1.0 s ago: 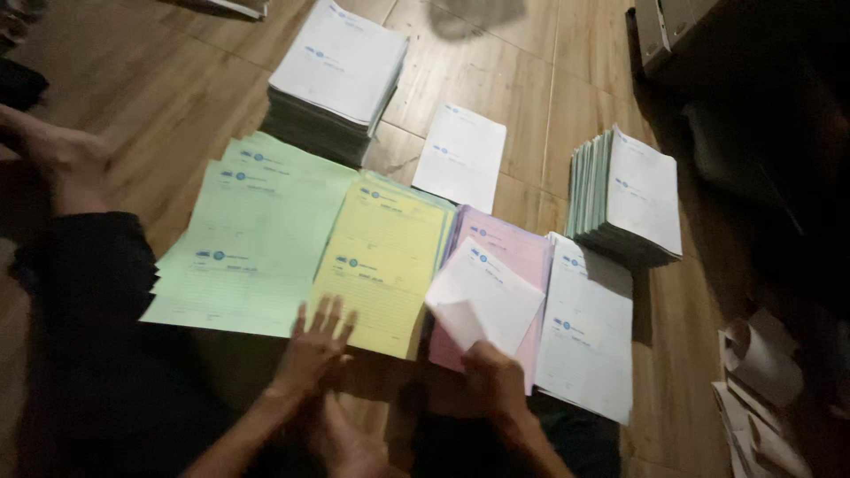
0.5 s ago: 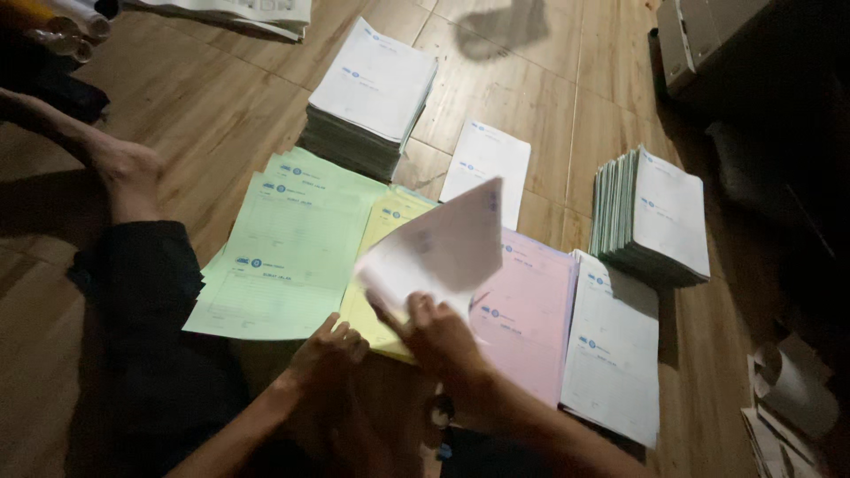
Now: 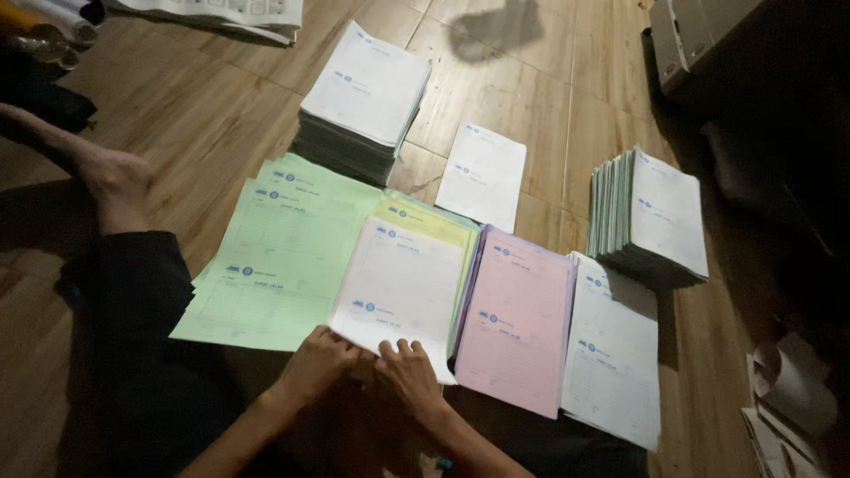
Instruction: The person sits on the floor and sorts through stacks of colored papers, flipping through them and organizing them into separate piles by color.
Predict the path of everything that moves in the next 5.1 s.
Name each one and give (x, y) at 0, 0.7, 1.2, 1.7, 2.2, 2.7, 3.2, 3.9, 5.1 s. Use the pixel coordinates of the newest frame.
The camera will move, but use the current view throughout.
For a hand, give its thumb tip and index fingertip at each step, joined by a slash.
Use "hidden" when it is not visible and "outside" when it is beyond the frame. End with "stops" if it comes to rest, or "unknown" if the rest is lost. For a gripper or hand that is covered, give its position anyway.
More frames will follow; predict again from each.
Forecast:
bundle of collated colored paper forms: (396, 292) (398, 254) (296, 278) (393, 266) (711, 286) (625, 353) (629, 365) (621, 382) (533, 333)
left hand: (351, 365)/(359, 364) (232, 340)/(230, 339) (233, 365)/(233, 373) (457, 432)/(462, 420) (605, 420)/(601, 403) (629, 431)/(621, 431) (628, 421)/(624, 417) (575, 392)/(583, 373) (500, 380)/(501, 372)
right hand: (380, 372)/(390, 372) (410, 270)/(400, 254) (286, 348)/(286, 348) (460, 289)/(458, 298) (743, 347)/(780, 315) (632, 458)/(634, 431) (656, 458)/(650, 436) (663, 440)/(653, 435) (529, 403)/(539, 401)

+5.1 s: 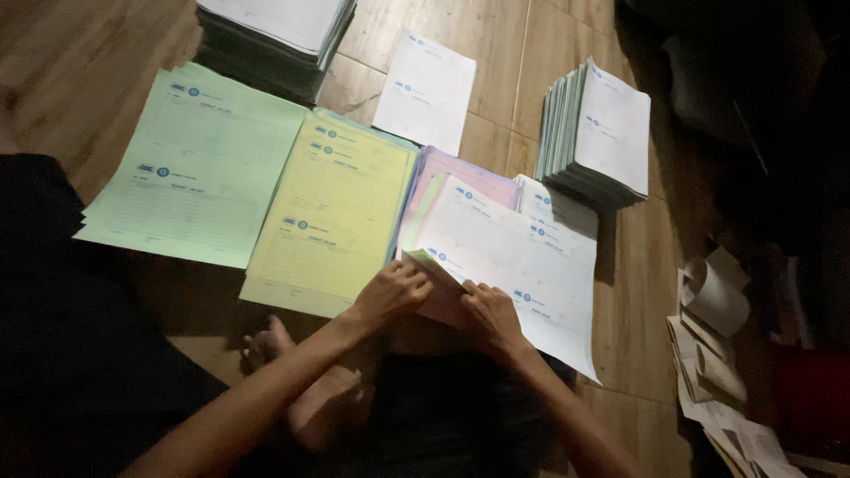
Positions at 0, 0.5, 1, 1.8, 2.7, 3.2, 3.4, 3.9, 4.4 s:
bundle of collated colored paper forms: (465, 252) (464, 218) (357, 218) (311, 150) (231, 185) (599, 213) (655, 236) (551, 285) (562, 292)
left hand: (430, 299)/(430, 291) (287, 309)/(285, 301) (287, 303)/(284, 302) (150, 258)/(149, 258) (337, 327)/(343, 321) (548, 358)/(553, 350) (548, 355)/(544, 352) (522, 334)/(517, 343) (443, 310)/(447, 297)
right hand: (463, 319)/(472, 317) (472, 238)/(476, 235) (332, 290)/(333, 284) (330, 174)/(315, 127) (281, 225)/(292, 226) (639, 259)/(653, 209) (668, 290)/(647, 248) (549, 356)/(566, 352) (582, 320)/(586, 316)

